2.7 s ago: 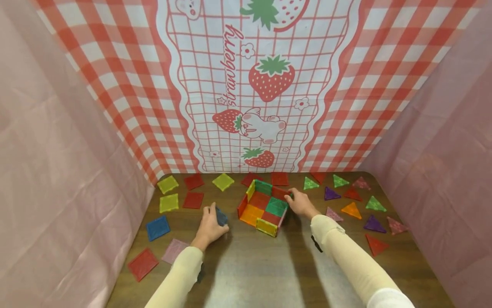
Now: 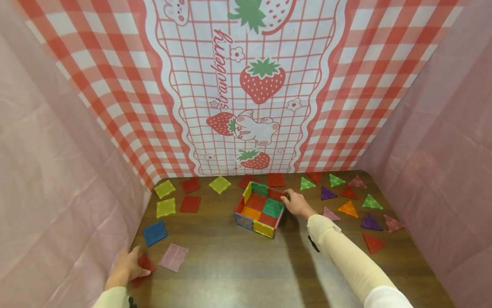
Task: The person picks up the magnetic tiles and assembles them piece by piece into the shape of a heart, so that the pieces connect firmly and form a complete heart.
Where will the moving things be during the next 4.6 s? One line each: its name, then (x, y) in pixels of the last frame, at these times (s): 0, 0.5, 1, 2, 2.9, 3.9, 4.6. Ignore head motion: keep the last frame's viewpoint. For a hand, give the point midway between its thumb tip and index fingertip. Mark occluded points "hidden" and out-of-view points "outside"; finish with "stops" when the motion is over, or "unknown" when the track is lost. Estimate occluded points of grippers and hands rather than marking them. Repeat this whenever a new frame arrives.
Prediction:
multicolored magnetic tile box: (260, 210) (260, 210) (260, 210) (241, 226) stops
blue square tile: (244, 222) (244, 222) (244, 222) (227, 246) stops
red square tile: (142, 269) (146, 266) (174, 244) (228, 203) (231, 208) stops
left hand: (151, 256) (153, 266) unknown
right hand: (287, 194) (287, 195) (287, 197) (263, 205) (261, 206) (263, 205) (266, 210)

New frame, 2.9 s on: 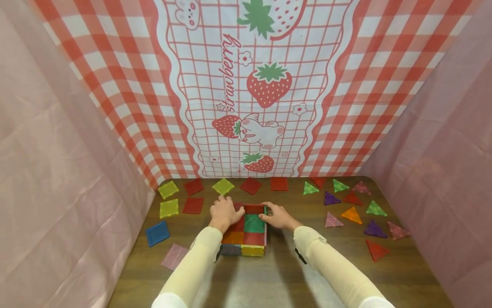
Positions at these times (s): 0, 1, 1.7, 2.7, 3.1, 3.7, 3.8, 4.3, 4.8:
pink square tile: (175, 257) hidden hidden (256, 208) (260, 212) (254, 212) stops

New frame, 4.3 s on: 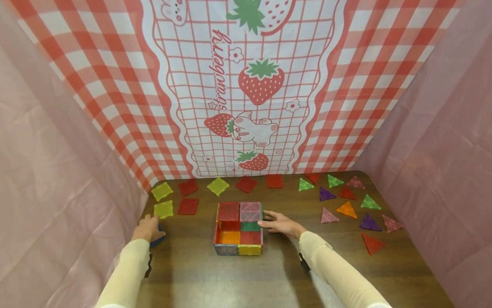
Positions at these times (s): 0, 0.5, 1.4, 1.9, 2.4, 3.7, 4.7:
blue square tile: (155, 236) (158, 234) (217, 217) (227, 228) (229, 233) stops
red square tile: (274, 181) (274, 181) (274, 181) (274, 181) (274, 181) (274, 180) (272, 193)
right hand: (266, 215) (266, 215) (266, 215) (266, 216) (266, 216) (276, 189) (277, 196)

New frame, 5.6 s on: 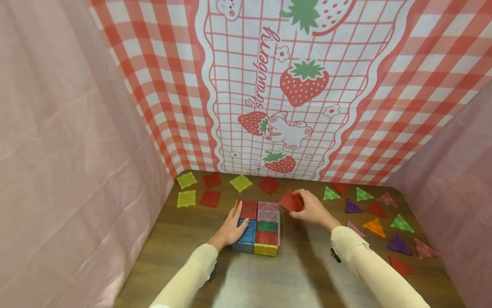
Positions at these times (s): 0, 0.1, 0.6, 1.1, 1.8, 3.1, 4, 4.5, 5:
multicolored magnetic tile box: (257, 228) (257, 228) (257, 228) (257, 228) (257, 228) (257, 228) (268, 229) stops
blue square tile: (243, 248) (243, 248) (243, 248) (243, 248) (243, 248) (243, 248) (255, 250) stops
red square tile: (248, 210) (248, 210) (248, 210) (248, 210) (248, 210) (248, 210) (259, 212) stops
pink square tile: (268, 211) (268, 211) (268, 211) (268, 211) (268, 211) (268, 211) (279, 213) (283, 213) (278, 214)
blue square tile: (246, 232) (246, 232) (246, 232) (246, 232) (246, 232) (246, 232) (256, 235) stops
red square tile: (291, 202) (282, 208) (267, 231) (267, 232) (275, 234) (275, 234) (280, 235) (287, 237) (277, 236)
pink triangle tile: (354, 228) (354, 228) (354, 228) (354, 228) (354, 228) (354, 228) (337, 226) (325, 236) (321, 236)
right hand: (296, 204) (286, 209) (272, 233) (270, 235) (276, 216) (299, 204) (340, 229) (329, 238) (330, 236)

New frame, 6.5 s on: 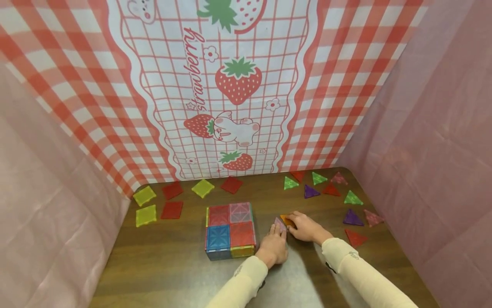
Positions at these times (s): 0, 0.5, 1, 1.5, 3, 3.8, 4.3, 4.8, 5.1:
pink triangle tile: (280, 225) (279, 226) (280, 226) (280, 225) (272, 218) (262, 218) (264, 216) (269, 207) (269, 207)
orange triangle tile: (288, 221) (284, 220) (289, 222) (289, 222) (281, 214) (269, 213) (270, 211) (276, 203) (277, 205)
purple triangle tile: (310, 192) (310, 192) (310, 189) (309, 192) (291, 217) (279, 215) (280, 214) (285, 204) (285, 206)
left hand: (290, 239) (290, 238) (289, 239) (290, 237) (285, 230) (270, 225) (264, 220) (269, 208) (270, 207)
right hand: (291, 220) (288, 222) (303, 197) (314, 198) (297, 220) (285, 215) (287, 215) (291, 204) (291, 205)

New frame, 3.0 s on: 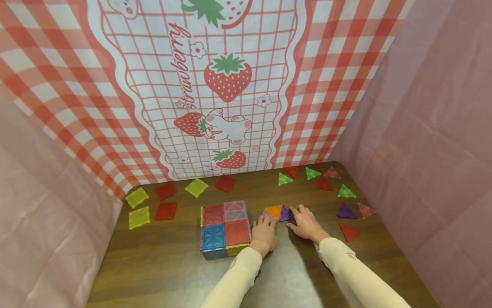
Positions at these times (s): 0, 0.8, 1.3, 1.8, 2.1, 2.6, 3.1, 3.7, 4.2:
pink triangle tile: (267, 216) (256, 215) (258, 213) (263, 205) stops
orange triangle tile: (275, 211) (263, 210) (264, 209) (271, 200) stops
purple triangle tile: (286, 214) (273, 212) (274, 211) (279, 201) stops
purple triangle tile: (346, 212) (346, 212) (346, 212) (346, 212) (346, 212) (346, 212) (346, 212) (327, 212) (311, 212)
left hand: (280, 226) (265, 223) (259, 218) (263, 206) (264, 204) (264, 202) (265, 202) (261, 208) (267, 223)
right hand: (292, 216) (279, 212) (281, 211) (285, 201) (285, 202) (285, 201) (290, 200) (337, 211) (315, 210)

